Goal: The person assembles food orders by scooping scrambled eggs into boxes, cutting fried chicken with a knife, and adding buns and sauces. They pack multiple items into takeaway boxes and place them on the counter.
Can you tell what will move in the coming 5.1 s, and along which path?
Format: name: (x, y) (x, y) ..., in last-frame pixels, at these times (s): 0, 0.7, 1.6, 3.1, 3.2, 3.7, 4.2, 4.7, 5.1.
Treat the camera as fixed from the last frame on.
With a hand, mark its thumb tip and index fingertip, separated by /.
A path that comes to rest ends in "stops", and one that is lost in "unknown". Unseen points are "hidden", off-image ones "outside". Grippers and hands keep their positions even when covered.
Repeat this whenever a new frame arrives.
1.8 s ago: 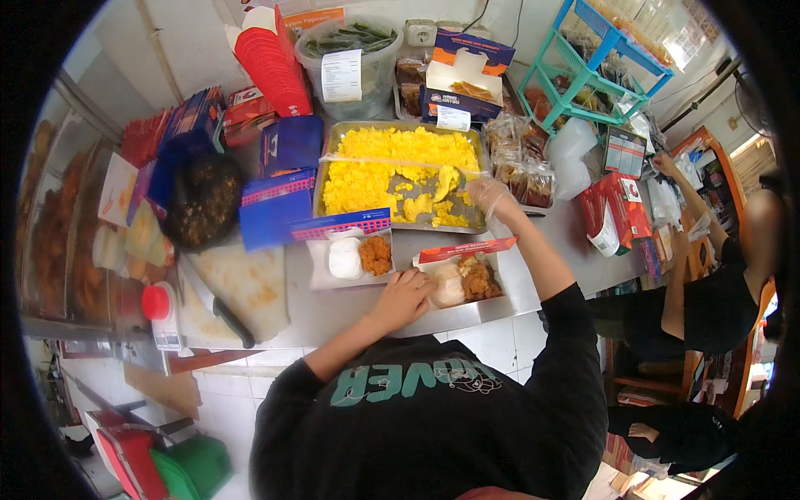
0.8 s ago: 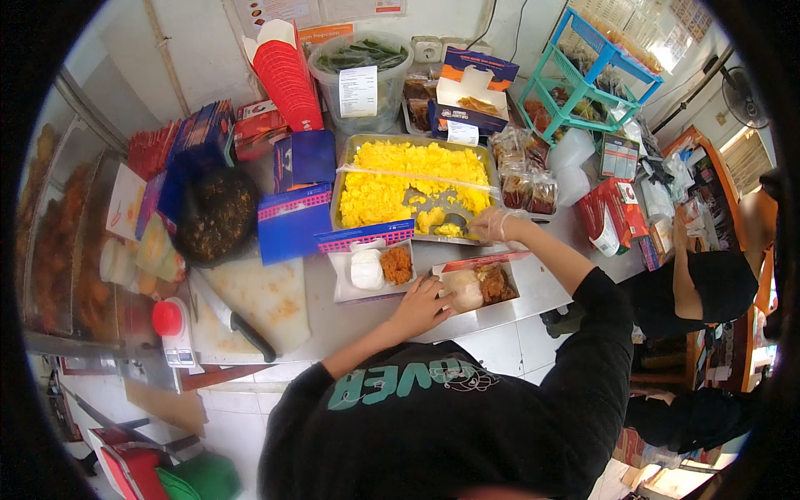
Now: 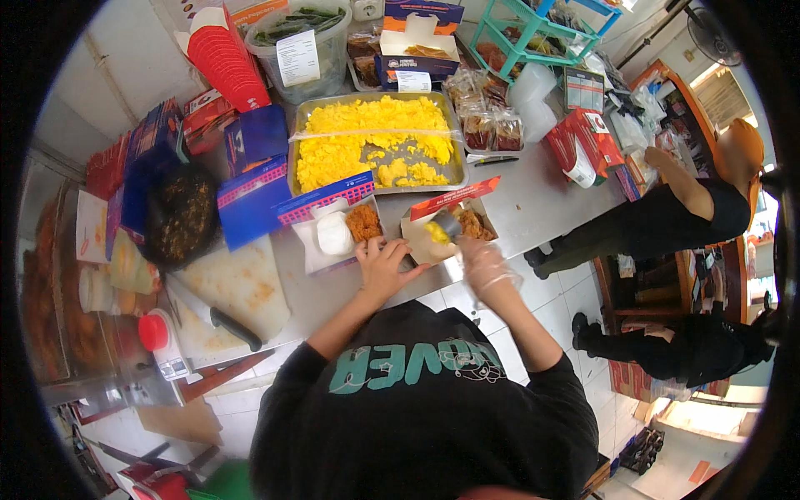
metal serving scoop: (446, 226) (444, 151) (426, 159) stops
orange sauce packet: hidden hidden outside (453, 213) (444, 216) (458, 216) hidden hidden hidden
left hand: (426, 266)/(406, 251) (417, 237)/(403, 214) (273, 19)/(270, 18) (421, 211)/(387, 203) (425, 208)/(385, 198) (409, 236)/(399, 188) (425, 274)/(427, 247) (434, 267)/(427, 259) (367, 250)/(352, 246)
right hand: (465, 251)/(462, 244) (464, 148)/(464, 147) (592, 3)/outside (467, 213)/(461, 212) (464, 231)/(459, 223) (487, 191)/(485, 141) (495, 252)/(486, 225) (462, 257)/(446, 227) (451, 214)/(442, 190)

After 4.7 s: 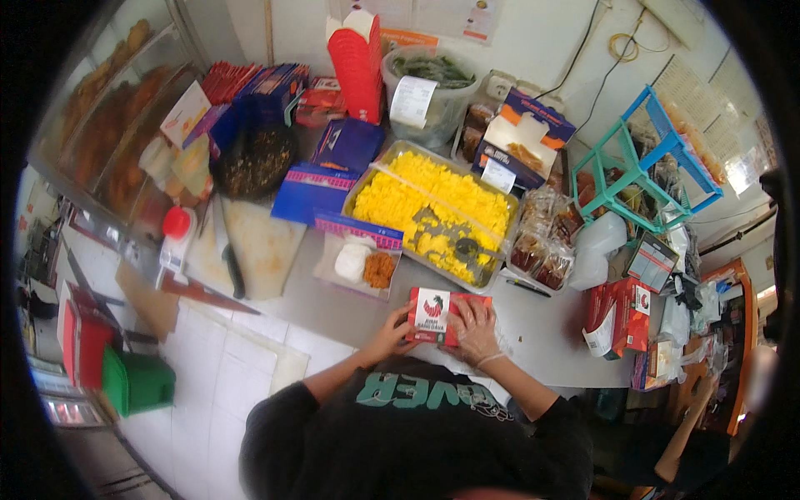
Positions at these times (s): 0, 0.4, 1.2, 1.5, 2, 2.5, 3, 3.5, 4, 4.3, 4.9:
blue and pink checkered takeaway box: (358, 256) (358, 256) (350, 280) (350, 274) (346, 258) (356, 245) (335, 258) (334, 252) (369, 241) (399, 240) (408, 245)
metal serving scoop: (466, 249) (466, 249) (437, 245) (457, 263) (463, 262) (461, 229) (468, 269) (469, 271) (476, 246) (462, 223) (429, 238)
left hand: (417, 342)/(415, 332) (371, 291)/(361, 279) (301, 282)/(311, 281) (298, 282)/(311, 279) (288, 275)/(300, 270) (294, 261)/(307, 252) (277, 278)/(289, 269) (280, 274)/(293, 263) (310, 256)/(322, 248) (344, 250)/(356, 241) (347, 263)/(362, 247)
right hand: (444, 350)/(447, 316) (455, 308)/(463, 284) (473, 254)/(457, 243) (488, 280)/(475, 275) (478, 275)/(475, 271) (480, 243)/(476, 237) (498, 285)/(489, 275) (491, 291)/(487, 283) (499, 261)/(490, 264) (485, 256)/(483, 246) (453, 278)/(447, 265)

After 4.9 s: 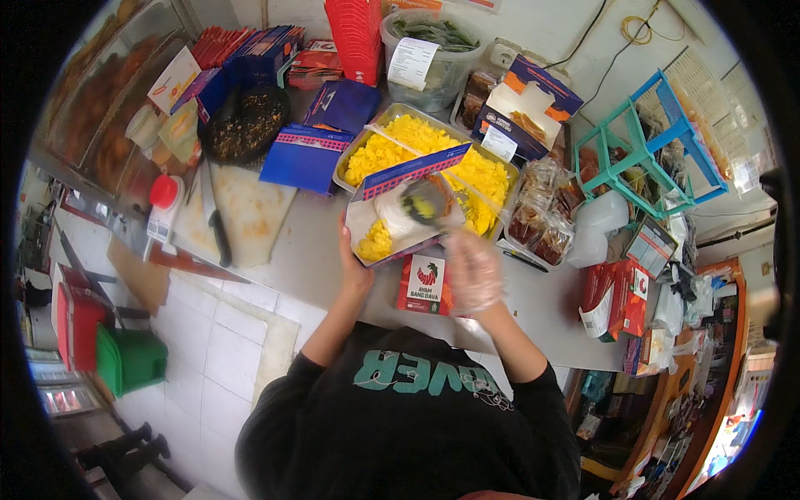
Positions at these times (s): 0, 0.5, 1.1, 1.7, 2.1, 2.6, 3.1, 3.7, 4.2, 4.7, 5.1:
blue and pink checkered takeaway box: (402, 210) (351, 224) (336, 270) (338, 225) (343, 235) (324, 241) (326, 252) (323, 250) (319, 255) (327, 259) (327, 259)
metal serving scoop: (425, 203) (446, 205) stops
white paper slip: hidden hidden hidden hidden hidden (441, 138) (441, 138) (441, 138) (441, 138) (441, 138) (451, 152)
green sauce packet: hidden hidden (459, 36) (406, 113) (366, 178) (324, 260) hidden hidden hidden hidden hidden
left hand: (338, 228)/(354, 212) (295, 264)/(314, 243) (283, 290)/(300, 278) (327, 235)/(292, 210) (332, 209)/(306, 175) (278, 237)/(281, 192) (278, 272)/(292, 256) (308, 278)/(292, 266) (288, 257)/(280, 247) (384, 106)/(380, 100) (443, 154)/(451, 141)
right hand: (450, 246)/(444, 231) (484, 109)/(491, 112) (477, 30)/(481, 31) (380, 232)/(381, 225) (371, 218)/(404, 203) (374, 226)/(374, 186) (392, 259)/(367, 233) (330, 266)/(313, 232) (327, 289)/(306, 227) (323, 292)/(307, 233) (312, 283)/(312, 244)

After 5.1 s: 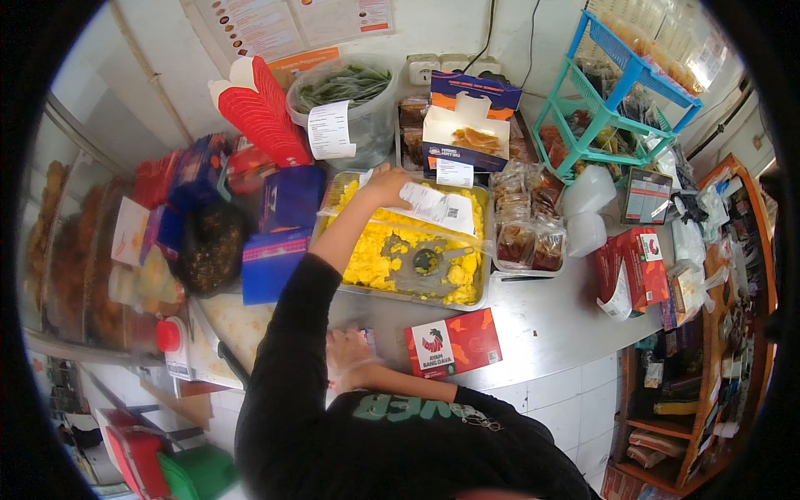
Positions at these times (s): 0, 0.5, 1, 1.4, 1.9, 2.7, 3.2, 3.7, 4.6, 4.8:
blue and pink checkered takeaway box: (350, 356) (350, 356) (350, 356) (350, 356) (350, 356) (350, 356) (337, 358) (337, 352) (441, 335) (441, 335)
short white order receipt: (330, 130) (330, 130) (330, 130) (330, 130) (330, 130) (330, 130) (334, 131) (263, 326) (441, 374) (441, 374)
white paper slip: (412, 197) (406, 162) (400, 190) (410, 204) (378, 408) (244, 270) hidden hidden (270, 255) (270, 255)
white receipt with QR code: (442, 210) (432, 155) (428, 189) (400, 186) stops
left hand: (405, 204)/(408, 185) (375, 180)/(363, 180) (386, 178)/(388, 175) (359, 222)/(354, 214) (374, 403)/(403, 394) (237, 253)/(240, 261) (341, 144)/(331, 136) (267, 331)/(232, 257) (365, 412)/(315, 405) (307, 443)/(247, 454)
right hand: (331, 381)/(317, 345) (340, 387)/(304, 339) (340, 388)/(305, 336) (340, 386)/(305, 335) (333, 362)/(305, 331) (339, 383)/(307, 333) (342, 384)/(306, 336) (318, 354)/(302, 325) (376, 386)/(331, 308) (220, 471)/(179, 386)

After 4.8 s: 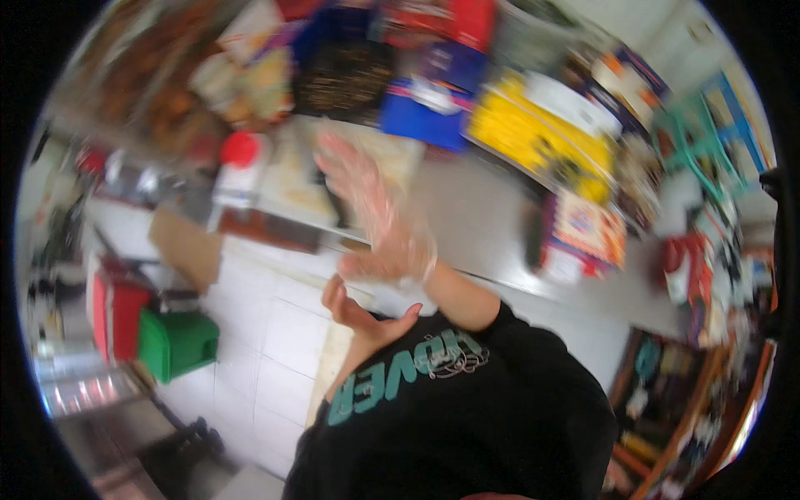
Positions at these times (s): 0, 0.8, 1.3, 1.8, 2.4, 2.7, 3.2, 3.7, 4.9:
black-handled knife: (325, 181) (325, 181) (325, 181) (325, 181) (325, 181) (313, 168) (317, 151) (327, 174) (348, 168)
fried chicken fillet: hidden hidden hidden (99, 171) (325, 150) (329, 163) stops
sliding glass cabinet door: hidden (64, 155) (64, 155) (69, 136) (113, 128) (128, 143) stops
left hand: (410, 297)/(336, 290) (161, 239)/(156, 239) (138, 194)/(135, 192) (113, 141)/(102, 136) (115, 162)/(107, 143) (118, 169)/(117, 149) (211, 146)/(209, 131) (332, 130)/(339, 103) (343, 127)/(330, 93)
right hand: (330, 287)/(337, 137) (64, 164)/(61, 159) (102, 58)/(111, 43) (129, 175)/(129, 151) (352, 161)/(381, 133) (334, 199)/(358, 178) (342, 195)/(358, 185) (353, 208)/(362, 201) (362, 196)/(372, 192)

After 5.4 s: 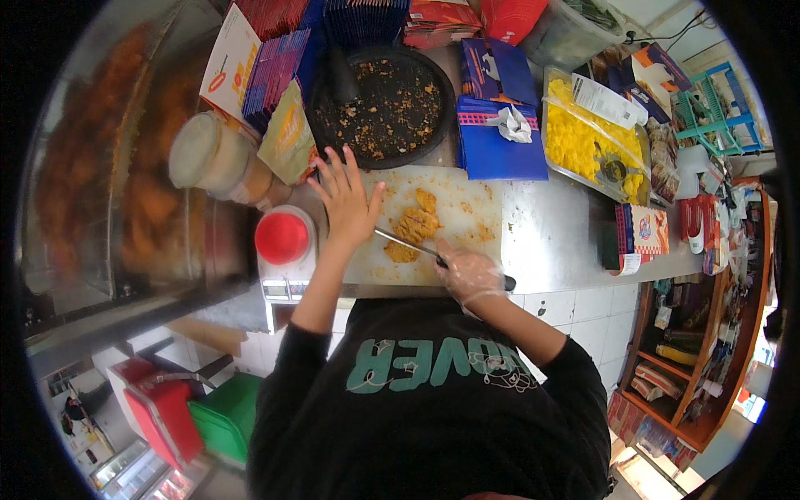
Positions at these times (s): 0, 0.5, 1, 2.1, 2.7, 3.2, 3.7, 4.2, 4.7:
black-handled knife: (422, 250) (424, 263) (462, 252) (415, 255) (496, 219) (528, 207) stops
left hand: (381, 183)/(343, 151) (386, 193)/(351, 156) (471, 175)/(465, 126) (494, 186)/(507, 143) (483, 9)/outside outside outside outside outside
right hand: (440, 266)/(442, 253) (442, 277)/(449, 266) (467, 279)/(485, 275) (396, 288)/(416, 290) (509, 253)/(510, 233) (566, 249)/(571, 238) (566, 239)/(571, 229) (567, 235)/(571, 225) (596, 187)/(603, 178)

